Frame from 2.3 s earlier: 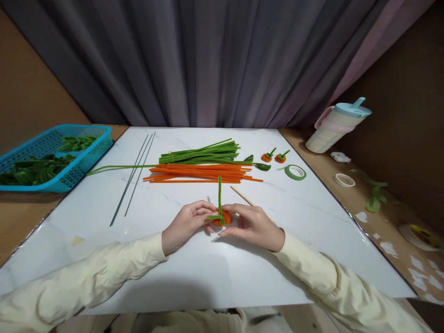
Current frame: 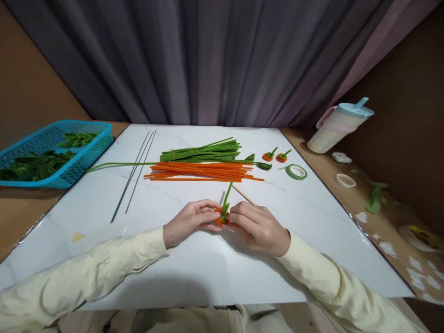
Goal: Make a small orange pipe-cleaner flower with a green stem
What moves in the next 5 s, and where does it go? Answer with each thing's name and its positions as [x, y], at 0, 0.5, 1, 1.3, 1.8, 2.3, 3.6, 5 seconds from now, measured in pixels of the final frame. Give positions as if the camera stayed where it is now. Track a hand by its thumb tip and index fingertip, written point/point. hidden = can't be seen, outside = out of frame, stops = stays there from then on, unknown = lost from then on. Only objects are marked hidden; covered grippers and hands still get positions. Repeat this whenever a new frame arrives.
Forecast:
thin wooden stick: [250, 201] [250, 201] [250, 201] [250, 201] [250, 201] [242, 195] hidden hidden
right hand: [232, 223]/[227, 222] [233, 225]/[224, 221] [231, 220]/[227, 217] [229, 225]/[228, 225] [239, 221]/[231, 218] [250, 195]/[246, 193] unknown

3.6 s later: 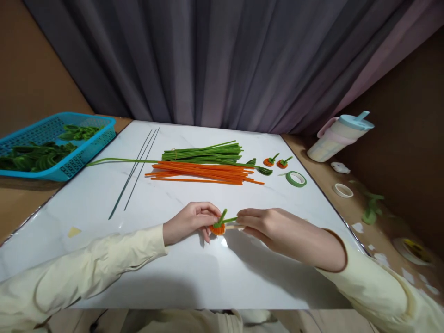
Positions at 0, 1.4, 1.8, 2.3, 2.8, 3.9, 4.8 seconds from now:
left hand: [223, 219]/[221, 218] [218, 218]/[215, 214] [215, 218]/[214, 215] [212, 218]/[213, 216] [216, 215]/[215, 214] [216, 225]/[220, 220] [218, 220]/[219, 218]

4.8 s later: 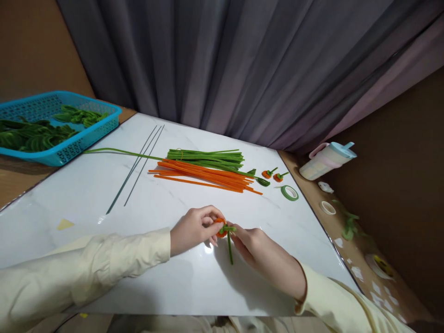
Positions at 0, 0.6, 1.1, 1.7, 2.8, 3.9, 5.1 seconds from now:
thin wooden stick: hidden hidden [241, 230] [237, 210] [261, 213] stops
left hand: [224, 225]/[223, 223] [224, 227]/[225, 224] [226, 218]/[223, 216] [226, 216]/[225, 214] [230, 230]/[227, 224] [229, 223]/[230, 222] [229, 223]/[229, 211]
right hand: [236, 238]/[227, 241] [237, 236]/[229, 238] [241, 229]/[237, 224] [243, 215]/[235, 213] [225, 235]/[233, 237] [233, 227]/[234, 228] [247, 213]/[244, 213]

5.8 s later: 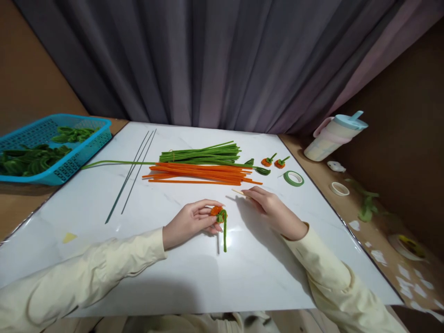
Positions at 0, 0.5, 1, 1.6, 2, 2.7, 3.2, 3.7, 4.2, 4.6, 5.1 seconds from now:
orange pipe-cleaner flower with green stem: [219, 215] [214, 209] [212, 207] [208, 202] [208, 200] [209, 204] [209, 203] [210, 207] stops
thin wooden stick: [240, 193] [226, 204] [224, 205] hidden hidden [225, 213] [243, 230] [266, 251] [258, 236] [256, 233] [255, 224]
left hand: [222, 218]/[222, 207] [219, 213]/[215, 205] [215, 210]/[213, 202] [210, 206]/[209, 202] [211, 206]/[208, 202] [209, 209]/[210, 206] [210, 208]/[209, 206] [210, 211]/[211, 208] [211, 213]/[213, 210] stops
right hand: [250, 198]/[240, 196] [238, 213]/[222, 196] [231, 210]/[216, 192] [232, 208]/[211, 195] [227, 206]/[212, 197] [225, 212]/[209, 202] [224, 212]/[211, 203] [224, 216]/[219, 218] [223, 213]/[215, 213] [220, 210]/[217, 214] [220, 209]/[219, 214]

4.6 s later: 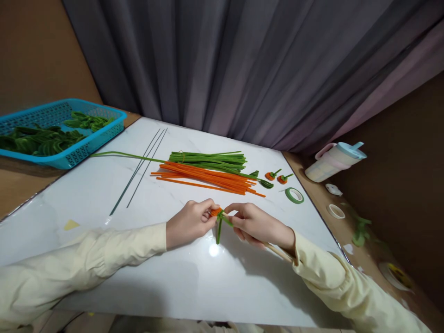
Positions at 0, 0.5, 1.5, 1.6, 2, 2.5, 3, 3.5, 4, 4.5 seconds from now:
orange pipe-cleaner flower with green stem: [218, 214] [218, 215] [220, 218] [221, 220] [222, 223] [225, 218] [223, 223] stops
thin wooden stick: [266, 244] [267, 236] [273, 217] stops
left hand: [219, 219]/[220, 216] [219, 219]/[220, 217] [223, 220]/[224, 215] [223, 222]/[224, 216] [225, 225]/[225, 220] [225, 222]/[228, 212] [224, 217]/[228, 216] [224, 215]/[227, 218] [223, 215]/[227, 218] [220, 220]/[227, 221]
right hand: [228, 217]/[223, 221] [228, 216]/[227, 221] [236, 221]/[228, 219] [232, 226]/[227, 225] [229, 223]/[231, 227] [230, 219]/[232, 223] [232, 223]/[234, 224] [233, 224]/[231, 227] [234, 223]/[229, 224] [231, 230]/[233, 231]

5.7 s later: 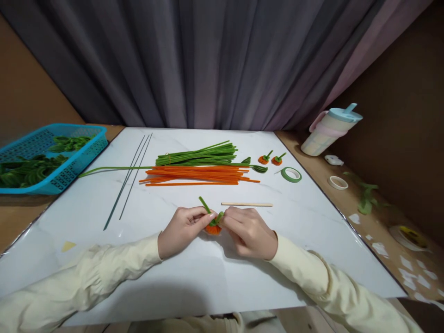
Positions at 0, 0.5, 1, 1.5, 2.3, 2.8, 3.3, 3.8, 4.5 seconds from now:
orange pipe-cleaner flower with green stem: [214, 226] [214, 229] [215, 223] [215, 223] [218, 213] [213, 218] [212, 222] [213, 223] [214, 227]
right hand: [229, 226]/[223, 232] [224, 234]/[224, 227] [217, 216]/[225, 230] [221, 217]/[223, 226] [223, 209]/[229, 219] [217, 215]/[220, 223] [214, 218]/[218, 227] [216, 222]/[220, 230] [218, 221]/[224, 231]

